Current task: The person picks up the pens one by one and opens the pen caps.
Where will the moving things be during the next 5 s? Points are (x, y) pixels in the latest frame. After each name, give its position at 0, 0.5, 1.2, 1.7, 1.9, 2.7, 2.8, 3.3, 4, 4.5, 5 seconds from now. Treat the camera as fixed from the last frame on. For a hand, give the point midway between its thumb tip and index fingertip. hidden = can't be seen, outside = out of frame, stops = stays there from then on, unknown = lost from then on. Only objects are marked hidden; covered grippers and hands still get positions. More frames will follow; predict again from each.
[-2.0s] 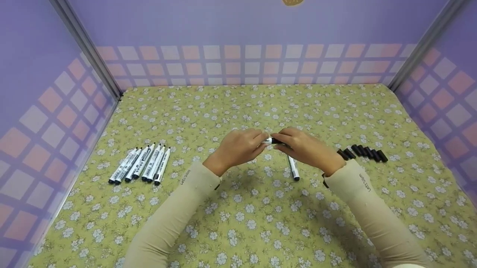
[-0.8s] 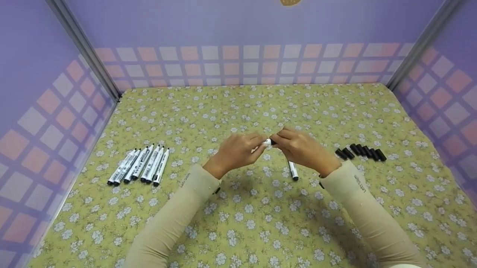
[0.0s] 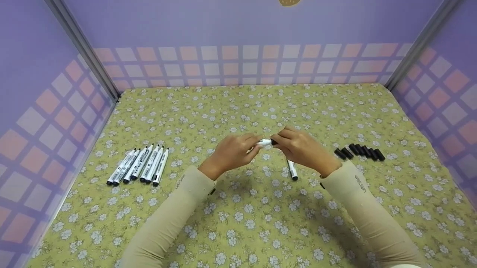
white marker pen: (256, 144) (248, 144) (231, 143) (214, 141) (210, 143) (181, 153) (179, 155) (170, 160) (166, 166) stops
left hand: (260, 141) (251, 139) (234, 139) (220, 136) (214, 137) (185, 140) (183, 141) (170, 150) (168, 154) stops

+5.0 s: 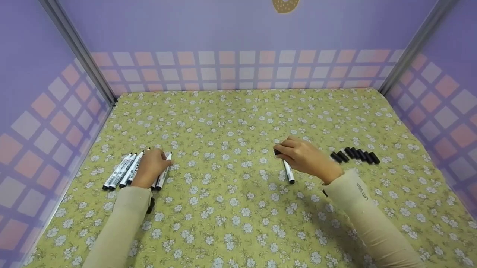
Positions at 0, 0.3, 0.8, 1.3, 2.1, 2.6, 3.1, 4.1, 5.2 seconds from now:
black pen cap: (277, 152) (278, 152) (282, 151) (297, 149) (324, 142) (338, 143) (346, 147) (348, 153) (348, 156)
left hand: (166, 160) (166, 160) (169, 154) (180, 150) (215, 154) (232, 158) (245, 158) (268, 156) (281, 155)
right hand: (273, 150) (272, 150) (276, 150) (289, 148) (316, 140) (331, 141) (339, 146) (342, 149) (341, 146)

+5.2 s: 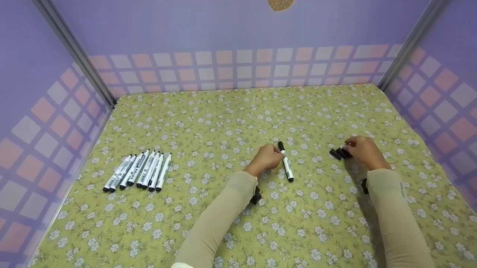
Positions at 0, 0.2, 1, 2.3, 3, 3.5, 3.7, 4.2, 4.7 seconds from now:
white marker pen: (287, 165) (287, 165) (286, 166) (272, 159) (261, 147) (256, 146) stops
black pen cap: (281, 146) (281, 146) (281, 144) (284, 143) (278, 141) (273, 142) (272, 143) stops
left hand: (279, 153) (280, 154) (283, 153) (277, 150) (269, 144) (263, 142) stops
right hand: (340, 142) (340, 142) (338, 141) (328, 138) (314, 137) (296, 139) (288, 140) (270, 144) (264, 146)

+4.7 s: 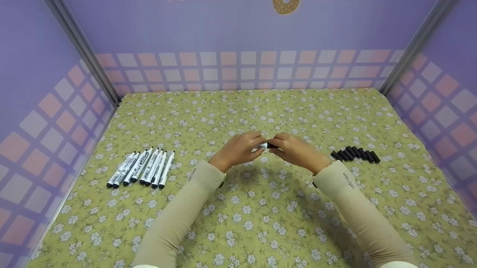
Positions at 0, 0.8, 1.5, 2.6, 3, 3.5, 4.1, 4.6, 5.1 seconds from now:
white marker pen: (257, 147) (259, 150) (260, 150) (260, 151) (260, 151) (260, 151) (253, 148) (240, 142) (229, 141)
left hand: (263, 144) (265, 147) (266, 147) (265, 148) (266, 148) (264, 148) (256, 146) (246, 138) (236, 137)

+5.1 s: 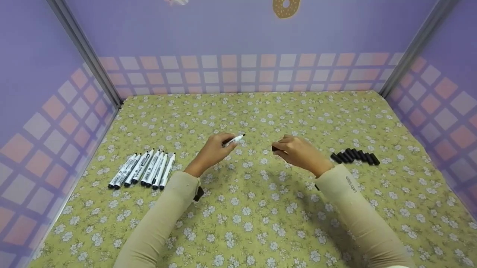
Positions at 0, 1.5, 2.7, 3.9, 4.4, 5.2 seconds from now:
white marker pen: (230, 143) (189, 157) (172, 173) stops
black pen cap: (275, 148) (278, 149) (280, 151) (282, 151) (291, 149) (317, 143)
left hand: (236, 139) (196, 147) (172, 160) (172, 161) (174, 156) (197, 151)
right hand: (270, 148) (272, 151) (274, 151) (276, 150) (282, 148) (310, 142)

